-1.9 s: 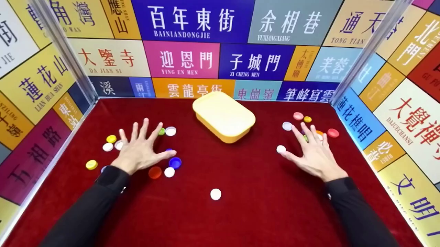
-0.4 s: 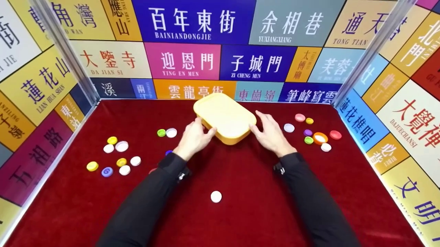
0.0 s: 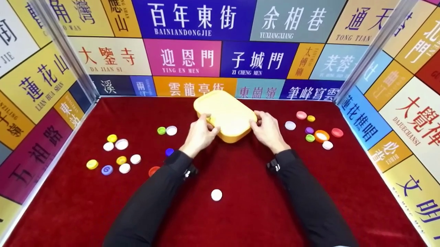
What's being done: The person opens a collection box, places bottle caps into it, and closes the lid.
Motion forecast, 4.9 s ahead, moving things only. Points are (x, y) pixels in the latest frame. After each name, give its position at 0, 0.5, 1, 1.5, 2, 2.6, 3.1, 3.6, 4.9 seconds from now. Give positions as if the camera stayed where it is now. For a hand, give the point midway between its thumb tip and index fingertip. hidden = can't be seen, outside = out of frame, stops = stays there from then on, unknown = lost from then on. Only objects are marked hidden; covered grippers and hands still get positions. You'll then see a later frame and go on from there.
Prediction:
yellow plastic box: (225, 123) (225, 125) (226, 130) (227, 137) (229, 146) (229, 147) (229, 147) (229, 151) (228, 156)
yellow plastic lid: (225, 113) (226, 115) (226, 122) (227, 130) (229, 138) (229, 139) (230, 139) (230, 143) (228, 148)
left hand: (219, 118) (217, 119) (216, 125) (218, 133) (221, 143) (208, 129) (205, 122) (200, 130) (202, 147)
right hand: (256, 113) (257, 115) (257, 122) (260, 132) (263, 140) (263, 143) (261, 146) (263, 141) (264, 138)

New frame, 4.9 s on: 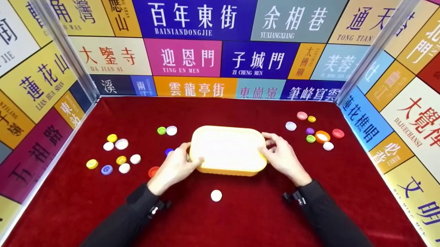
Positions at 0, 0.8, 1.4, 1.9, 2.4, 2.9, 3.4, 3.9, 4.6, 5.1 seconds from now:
yellow plastic lid: (228, 148) (228, 148) (228, 148) (229, 146) (229, 142) (230, 139) (231, 135) (239, 108) (260, 100) (258, 111)
right hand: (264, 138) (254, 165) (256, 169) (257, 165) (260, 152) (263, 146) (266, 141) (274, 122) (280, 109) (278, 120)

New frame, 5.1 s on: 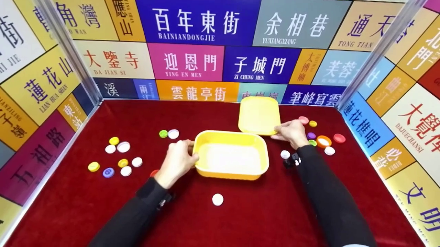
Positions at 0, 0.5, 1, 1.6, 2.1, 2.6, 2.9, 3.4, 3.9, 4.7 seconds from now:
white bottle cap with dark print: (285, 154) (285, 154) (285, 154) (285, 154) (285, 154) (286, 155) (285, 155) (283, 155) (277, 146) (247, 155)
right hand: (279, 124) (282, 127) (284, 125) (283, 137) (282, 150) (283, 154) (282, 154) (283, 153) (276, 143) (246, 153)

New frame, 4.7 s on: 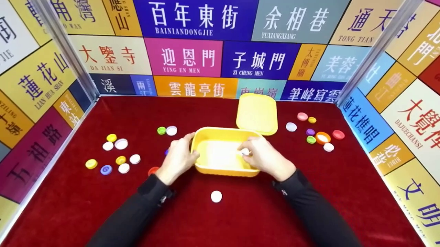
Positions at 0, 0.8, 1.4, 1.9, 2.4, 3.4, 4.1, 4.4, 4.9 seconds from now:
plain white bottle cap: (216, 196) (216, 196) (216, 196) (216, 196) (216, 196) (216, 201) (217, 195) (219, 178) (224, 147)
right hand: (245, 150) (244, 150) (238, 147) (228, 165) (217, 188) (216, 202) (217, 194) (218, 179) (223, 147)

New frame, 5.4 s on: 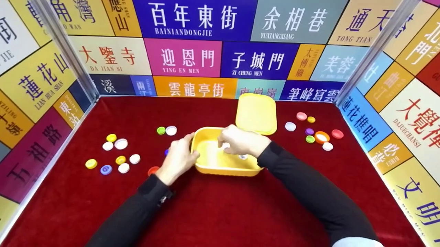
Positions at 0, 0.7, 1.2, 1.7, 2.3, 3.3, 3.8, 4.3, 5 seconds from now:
pale translucent bottle cap: (291, 126) (291, 126) (291, 126) (291, 126) hidden (288, 126) (289, 127) (289, 127) (280, 122)
right hand: (226, 145) (226, 143) (228, 132) (244, 119) (274, 114) (287, 123) (288, 124) (289, 122) (279, 117)

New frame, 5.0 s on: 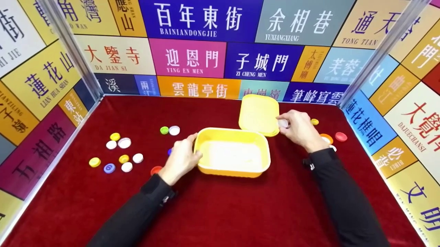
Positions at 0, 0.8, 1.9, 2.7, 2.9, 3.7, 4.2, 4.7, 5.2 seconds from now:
pale translucent bottle cap: (283, 123) (249, 143) (237, 161) (236, 163) (236, 163) hidden hidden hidden hidden
right hand: (283, 119) (248, 142) (238, 156) (245, 140) (252, 128) (289, 112) (301, 111) (302, 116) (301, 118)

